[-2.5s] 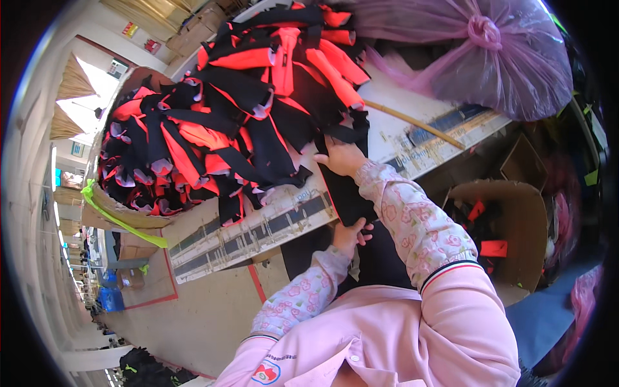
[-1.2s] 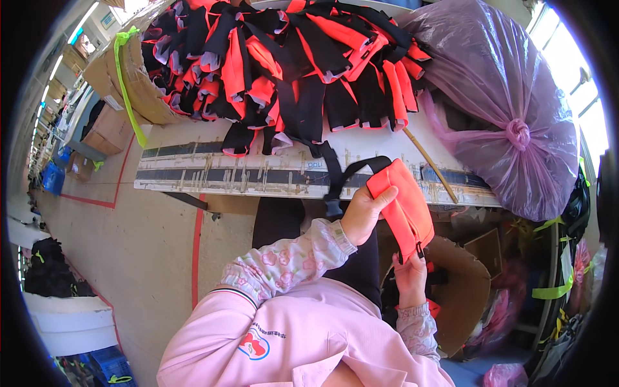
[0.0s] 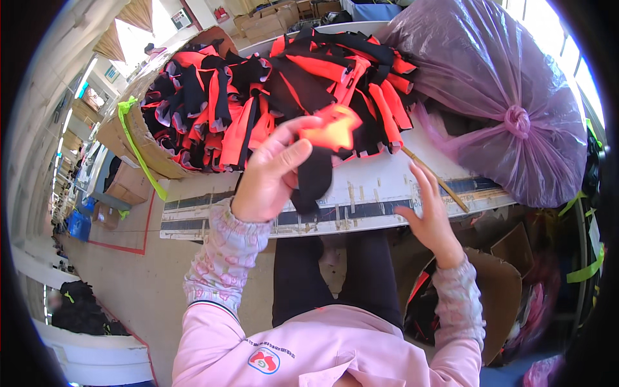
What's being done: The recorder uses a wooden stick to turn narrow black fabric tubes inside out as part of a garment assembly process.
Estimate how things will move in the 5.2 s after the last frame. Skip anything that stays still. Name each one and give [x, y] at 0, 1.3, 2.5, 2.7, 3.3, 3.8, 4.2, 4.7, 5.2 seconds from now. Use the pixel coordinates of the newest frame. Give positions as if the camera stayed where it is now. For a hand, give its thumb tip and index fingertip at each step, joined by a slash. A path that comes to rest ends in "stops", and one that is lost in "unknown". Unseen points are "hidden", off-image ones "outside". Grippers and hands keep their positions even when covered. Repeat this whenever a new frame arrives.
wooden stick: [436, 180] [436, 180] [436, 180] [436, 180] [433, 169] [439, 167] [424, 251] [396, 282] [388, 277]
black and orange fabric pouch: [319, 155] [366, 203] [367, 201] [366, 205] [373, 202] [373, 204] [375, 205] stops
left hand: [305, 138]/[319, 122] [357, 236]/[365, 237] [367, 232]/[376, 230] [370, 234]/[378, 232] [372, 231]/[382, 229] [373, 232]/[381, 229] [377, 232]/[383, 234] [379, 233]/[387, 237] [377, 236]/[385, 239]
right hand: [405, 208]/[415, 171] [372, 241]/[376, 206] [369, 234]/[379, 202] [352, 209]/[369, 180] [455, 199]/[458, 194] [459, 200]/[460, 195] [438, 297]/[441, 289] [422, 325]/[419, 327] [414, 317]/[408, 328]

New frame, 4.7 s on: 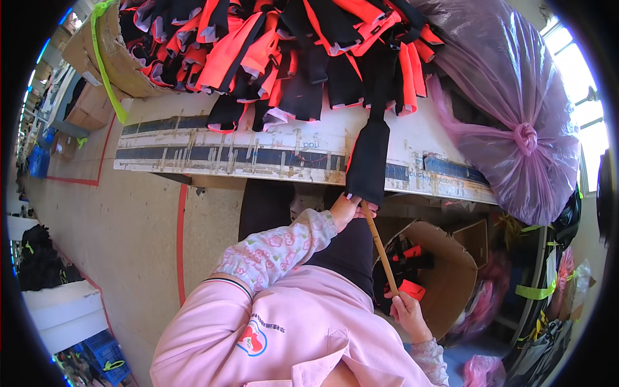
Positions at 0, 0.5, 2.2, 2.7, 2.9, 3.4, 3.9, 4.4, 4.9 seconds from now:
wooden stick: [381, 252] [376, 248] hidden [440, 165] [454, 179] stops
black and orange fabric pouch: [368, 163] [368, 165] [373, 159] [358, 157] [349, 160] stops
left hand: [364, 192]/[371, 197] [361, 195]/[368, 199] [373, 194]/[378, 200] [356, 192]/[364, 201] [348, 196]/[355, 207] [342, 201]/[349, 210] stops
right hand: [395, 298]/[392, 299] [389, 289]/[382, 299] [381, 212]/[376, 224] [446, 214]/[451, 215] [462, 158]/[464, 154] [476, 130]/[474, 132] [483, 139]/[482, 138] [481, 141]/[481, 142] [470, 96]/[474, 93]

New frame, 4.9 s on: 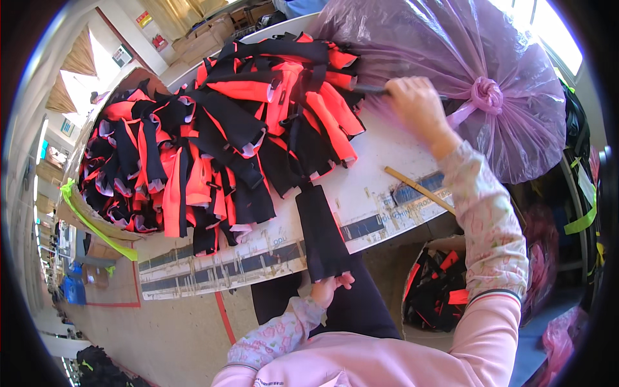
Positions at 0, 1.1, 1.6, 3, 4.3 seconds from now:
black and orange fabric pouch: [322, 232] [322, 225] [334, 229] [321, 231] [316, 237]
grey foam insert: [379, 90] [337, 297] hidden hidden hidden
left hand: [334, 267]/[346, 271] [336, 255]/[353, 250] [355, 265]/[359, 257] [335, 259]/[335, 248] [339, 264]/[340, 269]
right hand: [391, 103]/[394, 97] [373, 318]/[350, 299] [355, 271]/[351, 265] [324, 289]/[312, 276] [289, 228]/[296, 195]

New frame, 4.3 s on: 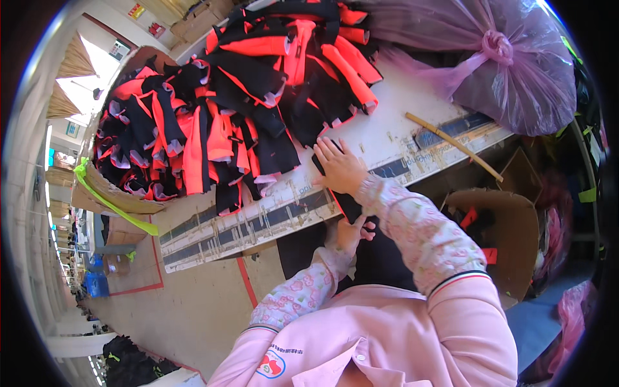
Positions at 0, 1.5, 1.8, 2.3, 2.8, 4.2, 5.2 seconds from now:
black and orange fabric pouch: [343, 189] [532, 253] [517, 281] hidden hidden hidden hidden
black and orange fabric pouch: [196, 150] [196, 150] [195, 147] [294, 154] [349, 182] stops
left hand: [367, 216]/[367, 222] [225, 175]/[213, 171] [205, 169]/[180, 156] [286, 197]/[294, 179] [362, 227]/[364, 209] [359, 208]/[371, 204] [362, 204]/[370, 196]
right hand: [316, 180]/[321, 147] [560, 243]/[558, 232] [553, 255]/[553, 245] [433, 188]/[428, 162] [372, 217]/[356, 189] [380, 220]/[368, 196] [352, 191]/[350, 156]

